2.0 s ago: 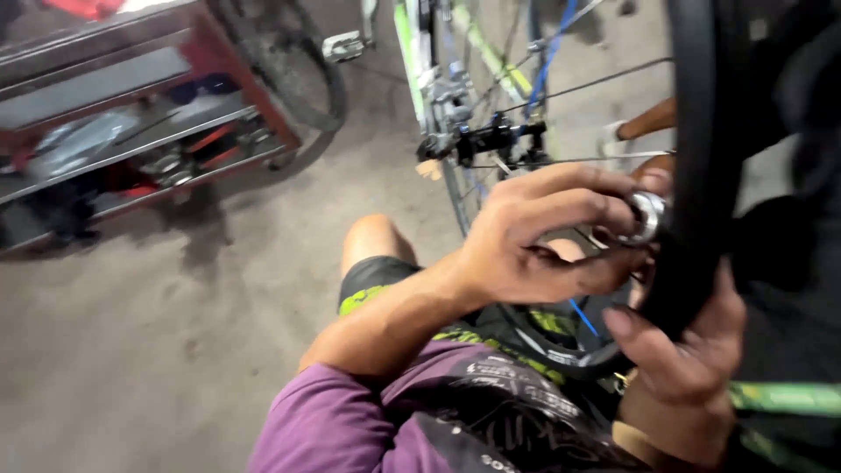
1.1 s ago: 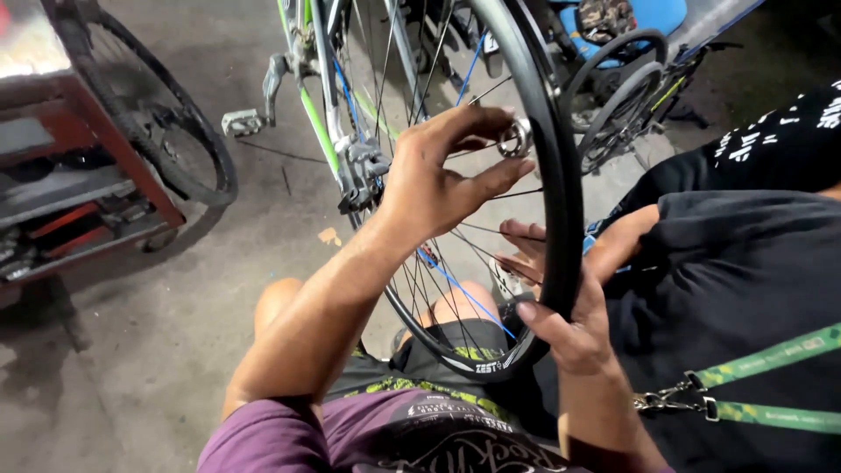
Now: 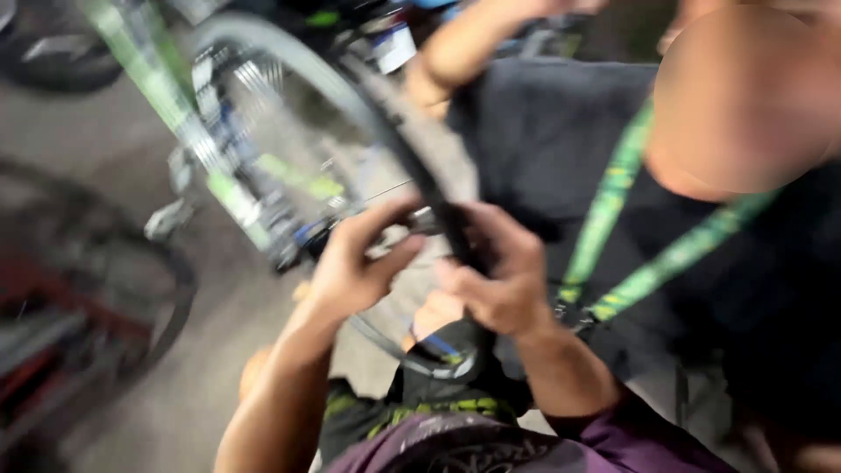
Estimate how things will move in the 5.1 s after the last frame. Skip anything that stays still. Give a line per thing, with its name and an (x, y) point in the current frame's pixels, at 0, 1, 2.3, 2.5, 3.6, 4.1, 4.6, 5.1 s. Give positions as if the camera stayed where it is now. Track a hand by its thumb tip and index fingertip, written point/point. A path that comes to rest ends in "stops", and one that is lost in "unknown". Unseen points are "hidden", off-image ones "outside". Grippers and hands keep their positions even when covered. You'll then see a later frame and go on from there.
round silver spoke wrench: (423, 221) (411, 222) (401, 218) (405, 214) (407, 216) (411, 225) (403, 222) (397, 221)
black-rimmed spoked bicycle wheel: (344, 210) (326, 234) (335, 229) (330, 231) (330, 229) (332, 221) (334, 213) (345, 203)
left hand: (427, 242)/(424, 201) (426, 248)/(410, 196) (421, 229)/(389, 204) (425, 225)/(392, 204) (410, 229)/(407, 193) (418, 239)/(410, 213) (406, 212)/(395, 205) (412, 226)/(391, 210)
right hand: (443, 267)/(450, 211) (436, 244)/(441, 192) (454, 267)/(446, 214) (448, 270)/(439, 219) (441, 271)/(450, 202) (439, 284)/(427, 192) (421, 277)/(419, 237) (417, 264)/(420, 178)

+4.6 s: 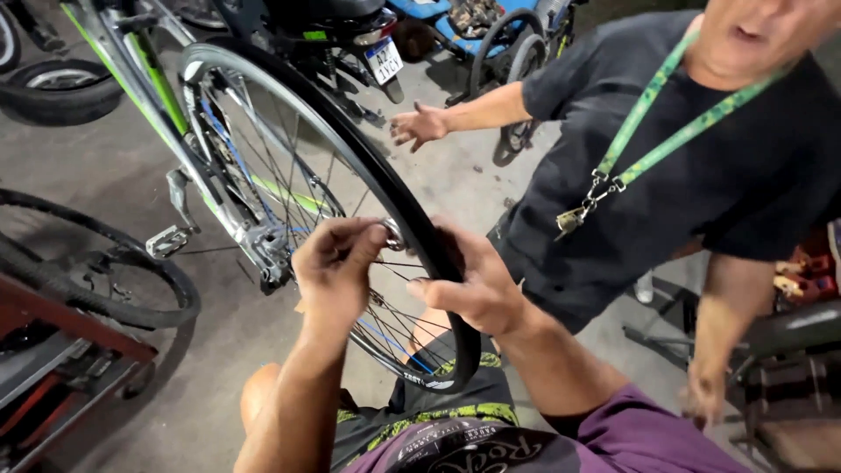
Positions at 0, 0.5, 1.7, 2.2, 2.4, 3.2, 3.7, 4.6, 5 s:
round silver spoke wrench: (392, 235) (382, 235) (366, 244) (353, 191) (352, 189) (379, 222) (379, 225) (376, 227) (379, 240)
black-rimmed spoked bicycle wheel: (322, 230) (330, 220) (305, 248) (314, 245) (314, 244) (326, 218) (329, 219) (324, 219) (316, 228)
left hand: (394, 225)/(383, 219) (398, 239)/(376, 225) (391, 258)/(368, 254) (375, 205)/(339, 169) (371, 205)/(344, 168) (396, 240)/(385, 210) (388, 239)/(372, 200) (362, 233)/(371, 211) (409, 266)/(377, 213)
right hand: (409, 289)/(405, 250) (403, 277)/(404, 192) (408, 292)/(394, 230) (430, 318)/(415, 243) (430, 319)/(415, 245) (419, 282)/(408, 196) (410, 286)/(416, 199) (407, 284)/(401, 206) (416, 299)/(414, 220)

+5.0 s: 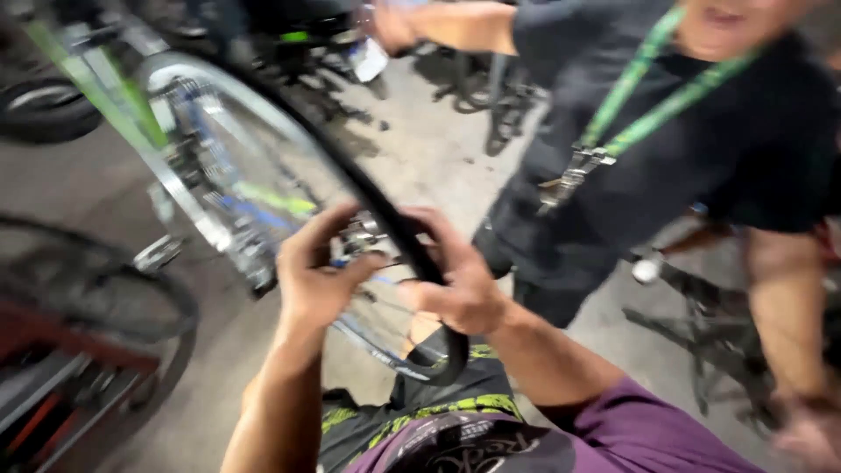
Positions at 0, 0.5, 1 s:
round silver spoke wrench: (360, 234) (311, 187) (331, 178)
black-rimmed spoked bicycle wheel: (296, 226) (296, 245) (305, 243)
left hand: (391, 258)/(357, 207) (346, 196)/(297, 166) (353, 197)/(324, 160)
right hand: (400, 290)/(394, 212) (406, 311)/(383, 232) (416, 328)/(395, 242)

